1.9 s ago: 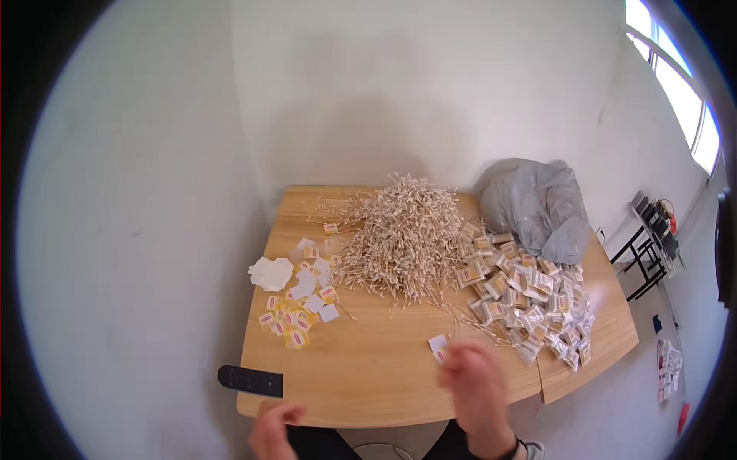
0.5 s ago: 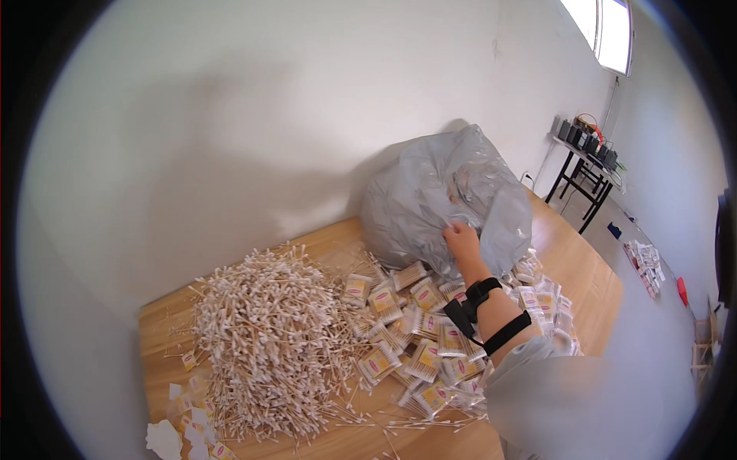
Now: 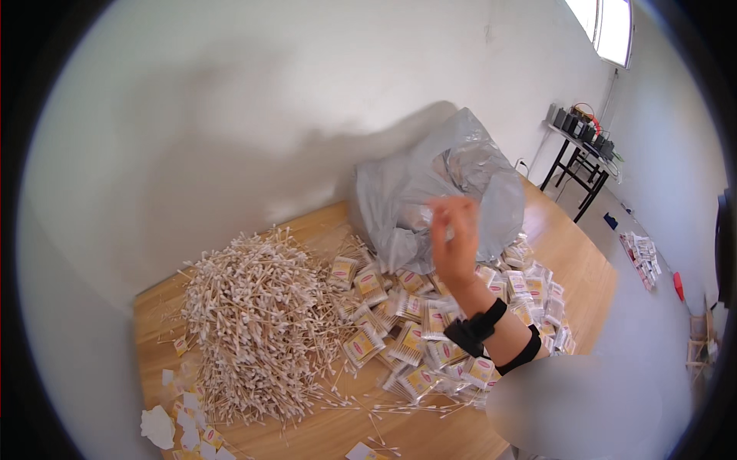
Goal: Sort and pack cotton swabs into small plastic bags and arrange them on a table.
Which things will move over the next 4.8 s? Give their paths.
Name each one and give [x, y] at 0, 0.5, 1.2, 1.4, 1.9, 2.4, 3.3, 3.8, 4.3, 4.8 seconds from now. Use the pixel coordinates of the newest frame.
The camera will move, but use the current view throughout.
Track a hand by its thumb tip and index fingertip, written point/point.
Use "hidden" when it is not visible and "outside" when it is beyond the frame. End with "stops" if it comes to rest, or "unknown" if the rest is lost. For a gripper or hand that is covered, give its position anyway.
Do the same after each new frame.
bunch of empty clear bags: hidden hidden hidden hidden [472, 178] [353, 149] [198, 382] stops
small empty clear bag: hidden hidden hidden hidden hidden hidden hidden [406, 301] [287, 408] [239, 394]
right hand: [433, 219]/[436, 204] [353, 234]/[355, 234] [410, 230]/[418, 209] [417, 233]/[416, 220] [474, 193]/[482, 177] [373, 170]/[367, 140] [214, 385]/[199, 353] [409, 294]/[411, 276] [293, 414]/[289, 410] [242, 404]/[242, 380]

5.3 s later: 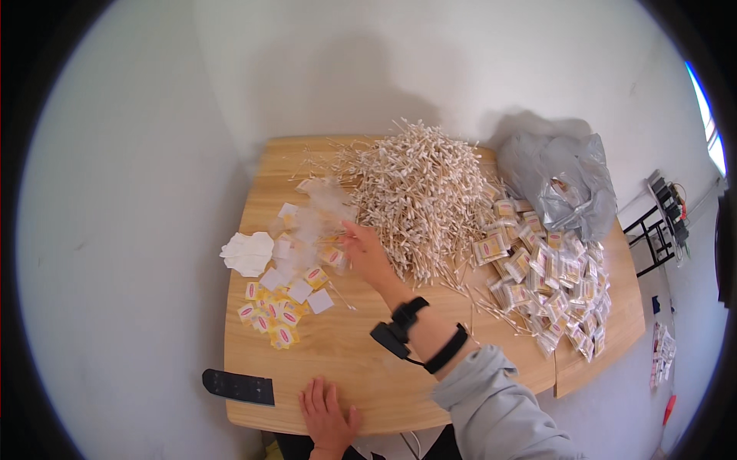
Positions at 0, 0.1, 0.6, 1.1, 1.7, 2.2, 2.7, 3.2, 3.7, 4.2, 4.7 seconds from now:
white square card: [452, 335] [452, 335] [452, 335] [442, 336] [418, 341] stops
yellow-labeled swab packet: hidden hidden hidden hidden [552, 328] [552, 328] [552, 328] [538, 343] [548, 328] [547, 318] [547, 318]
left hand: [353, 410]/[333, 386] [352, 410]/[331, 387] [344, 406]/[328, 382] [439, 388]/[438, 355] [435, 377]/[432, 344] [436, 377]/[431, 346] unknown
right hand: [345, 244]/[343, 224] [372, 262]/[369, 249] [463, 356]/[468, 341] [451, 338]/[456, 327] [464, 328]/[475, 309] [511, 314]/[528, 299] [495, 318]/[510, 308] [528, 346]/[554, 348] [552, 334]/[549, 336] [570, 338]/[581, 327] [577, 337]/[578, 338]

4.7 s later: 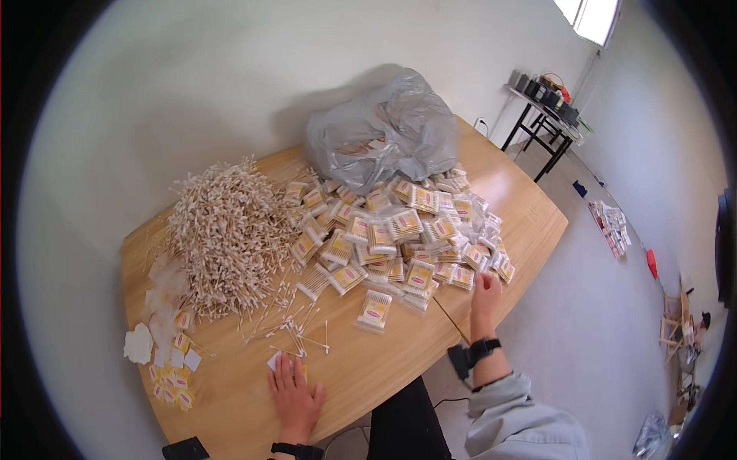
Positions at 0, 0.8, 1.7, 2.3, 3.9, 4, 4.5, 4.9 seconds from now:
right hand: [473, 276]/[474, 276] [419, 250]/[422, 247] [354, 281]/[348, 268] [385, 285]/[382, 276] [413, 313]/[429, 279] [408, 318]/[422, 284] [434, 262]/[454, 234] [493, 279]/[516, 273]

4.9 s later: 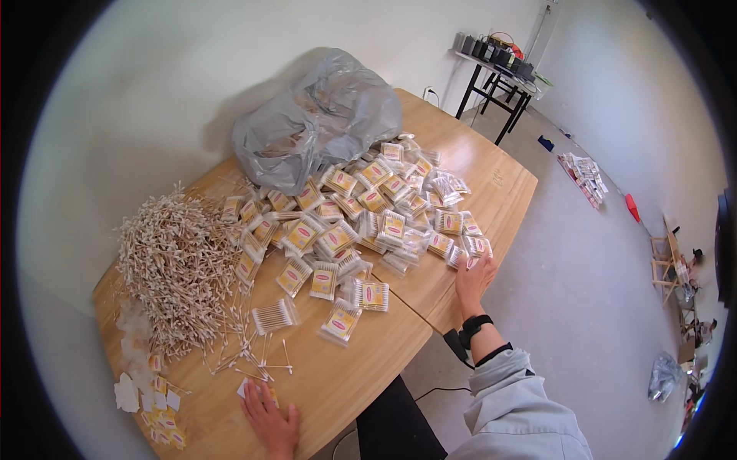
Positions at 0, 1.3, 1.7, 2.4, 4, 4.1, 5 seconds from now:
right hand: [459, 260]/[483, 248] [340, 333]/[341, 299] [401, 269]/[418, 241] [289, 321]/[275, 304] [253, 263]/[263, 232] [253, 263]/[264, 232] [300, 287]/[296, 263]

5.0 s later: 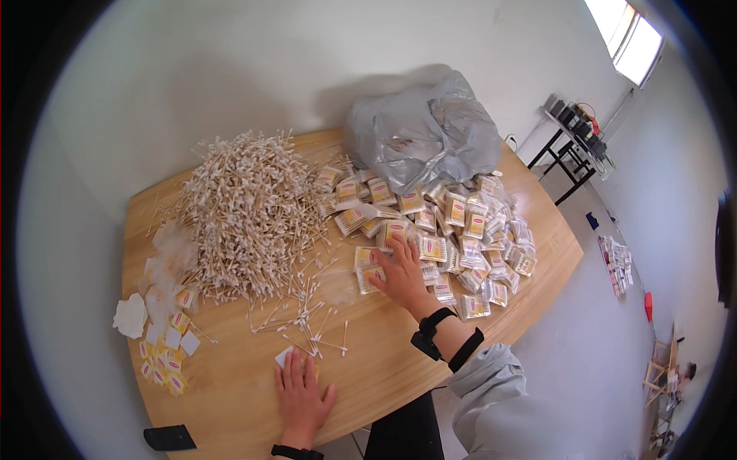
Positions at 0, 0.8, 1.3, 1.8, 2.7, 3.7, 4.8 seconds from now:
small empty clear bag: [337, 287] [337, 287] [337, 287] [337, 287] [337, 287] [337, 287] [238, 316]
right hand: [372, 276]/[377, 253] [433, 231]/[439, 225] [435, 230]/[435, 222] [435, 219]/[441, 215] [385, 283]/[378, 267] [405, 246]/[404, 237] [249, 318]/[249, 314]

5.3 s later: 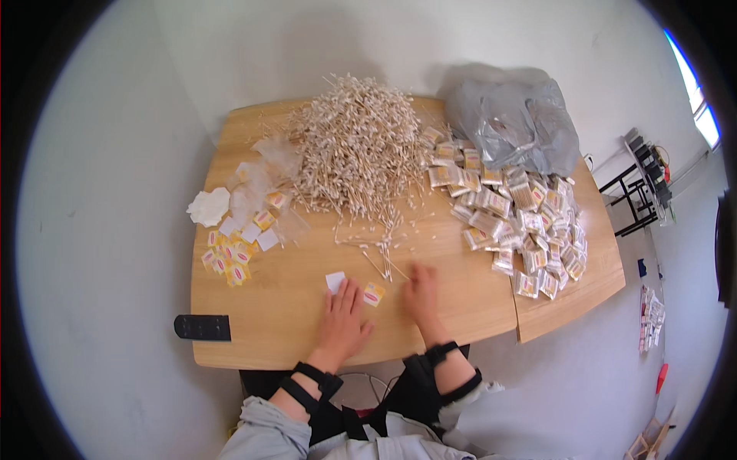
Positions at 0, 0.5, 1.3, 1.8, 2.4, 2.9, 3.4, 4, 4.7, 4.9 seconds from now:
white square card: [335, 282] [338, 280] [338, 280] [338, 280] [338, 280] [338, 280] [338, 280] [318, 325] hidden hidden
yellow label card: [373, 294] [373, 294] [373, 294] [373, 294] [373, 294] [375, 290] [377, 285] [319, 313] [331, 349] [329, 349]
left hand: [370, 320]/[359, 284] [352, 410]/[356, 407] [358, 415]/[362, 408] [329, 411]/[334, 398] [266, 346]/[233, 321] [278, 322]/[248, 294] [292, 326]/[264, 294] [335, 369]/[326, 324] [321, 366]/[329, 344] [324, 369]/[329, 347]
right hand: [410, 279]/[414, 265] [366, 407]/[364, 405] [364, 418]/[369, 416] [354, 396]/[350, 388] [306, 284]/[302, 281] [295, 205]/[288, 195] [371, 287]/[374, 267] [338, 321]/[327, 305] stops

